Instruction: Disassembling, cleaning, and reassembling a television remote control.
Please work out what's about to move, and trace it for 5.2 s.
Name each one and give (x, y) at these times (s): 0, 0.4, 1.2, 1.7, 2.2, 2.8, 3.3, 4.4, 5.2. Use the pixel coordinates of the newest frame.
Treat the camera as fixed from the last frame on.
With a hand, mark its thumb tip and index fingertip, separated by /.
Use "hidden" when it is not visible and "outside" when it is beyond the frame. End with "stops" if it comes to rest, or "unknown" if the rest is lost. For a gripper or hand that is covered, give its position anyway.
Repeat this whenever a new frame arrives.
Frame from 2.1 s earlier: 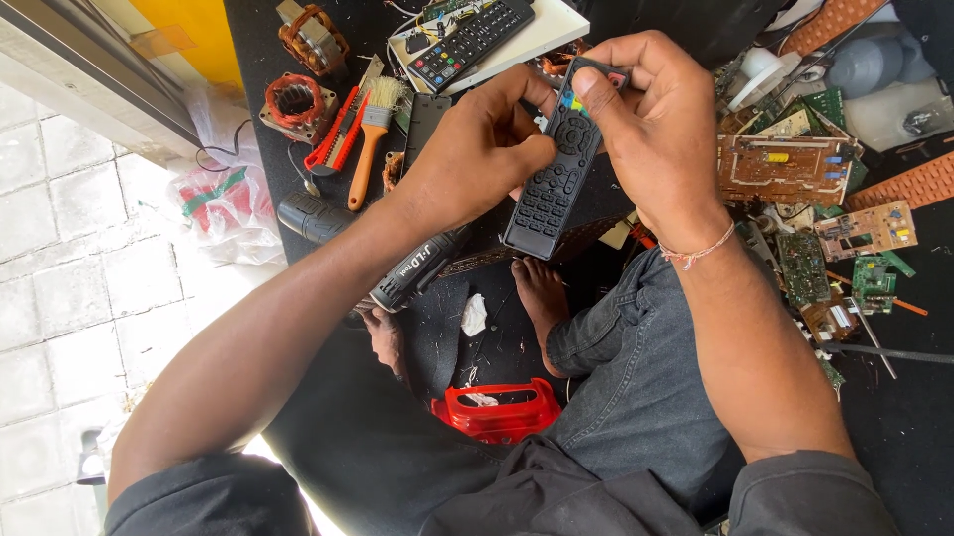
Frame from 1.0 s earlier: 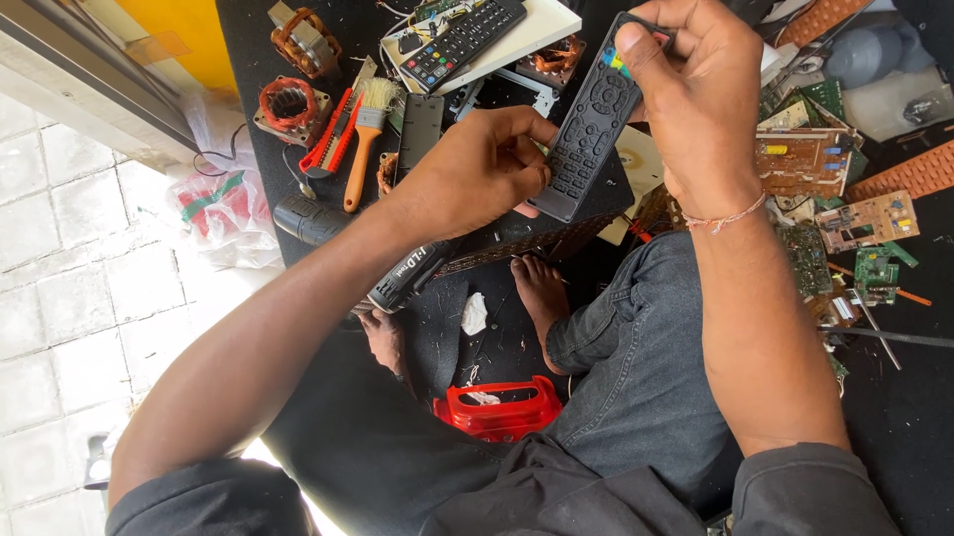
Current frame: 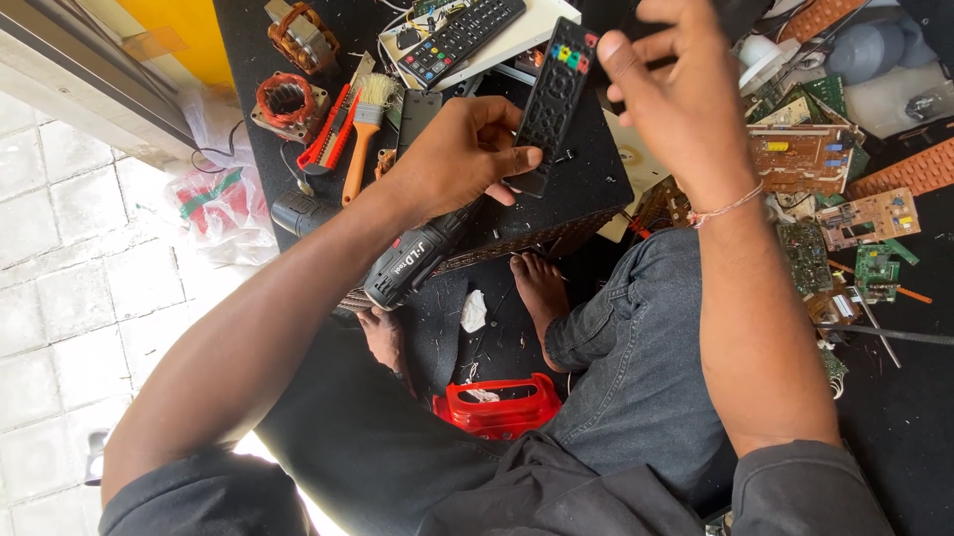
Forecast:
black Matrix remote front shell with keypad: (550, 107) (567, 78) (567, 78) (560, 85) (573, 92) (553, 123) (549, 125) (577, 101) (580, 106)
left hand: (542, 155)/(524, 151) (557, 145)/(538, 134) (552, 120)/(543, 87) (539, 111)/(524, 74) (544, 124)/(555, 97) (547, 91)/(548, 59) (543, 94)/(546, 58) (558, 134)/(561, 109) (558, 155)/(570, 139)
right hand: (606, 42)/(641, 10) (560, 89)/(594, 51) (573, 78)/(565, 62) (567, 83)/(562, 67) (610, 31)/(591, 23) (586, 46)/(576, 72) (578, 51)/(574, 70) (616, 27)/(598, 40) (617, 28)/(600, 23)

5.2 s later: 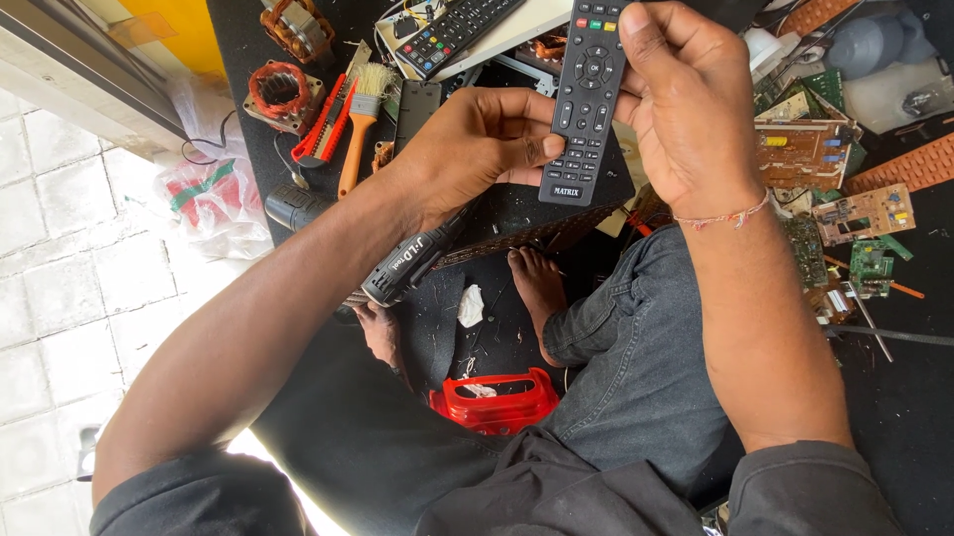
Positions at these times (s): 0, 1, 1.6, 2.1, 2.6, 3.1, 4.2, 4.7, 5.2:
black Matrix remote front shell with keypad: (587, 98) (600, 88) (595, 91) (577, 105) (567, 171) (568, 187) stops
black remote with colorful buttons: (461, 24) (461, 24) (461, 24) (461, 24) (461, 24) (461, 24) (461, 24) (466, 41) (463, 52)
left hand: (564, 149)/(576, 132) (567, 136)/(581, 96) (564, 132)/(578, 97) (545, 145)/(555, 126) (527, 196)/(552, 175) (525, 202)/(549, 182) (490, 108)/(508, 96) (458, 88)/(439, 19) (437, 95)/(406, 55)
right hand: (627, 17)/(609, 12) (650, 4)/(632, 12) (644, 2)/(628, 7) (656, 6)/(640, 9) (610, 70)/(634, 39) (601, 78)/(616, 44) (610, 77)/(612, 58) (592, 32)/(595, 41) (584, 29)/(612, 47)

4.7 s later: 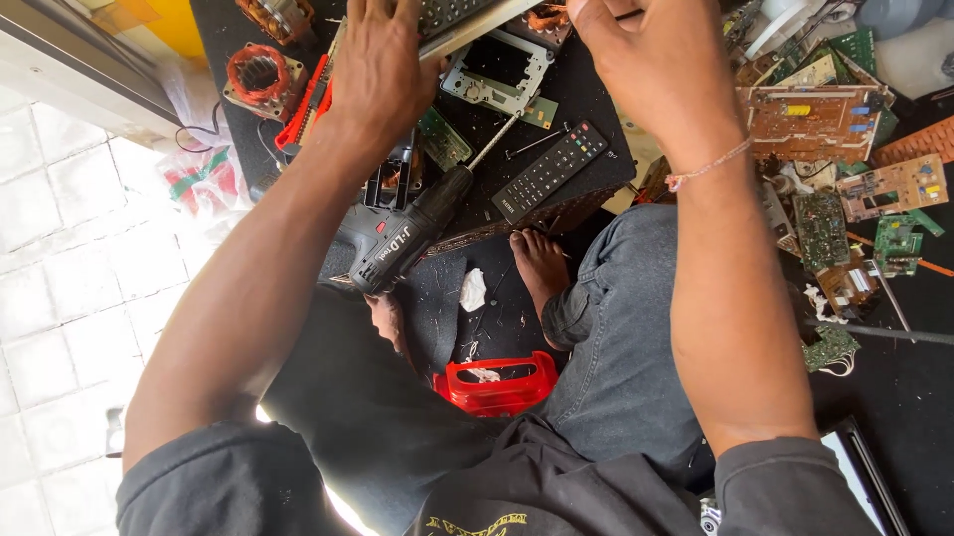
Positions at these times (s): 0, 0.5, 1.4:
black remote with colorful buttons: (441, 10) (441, 21) (413, 18)
left hand: (444, 61)/outside (424, 70)/(388, 27) (383, 25)/(371, 58)
right hand: outside/(581, 4) outside/(601, 10) (411, 116)/(449, 128)

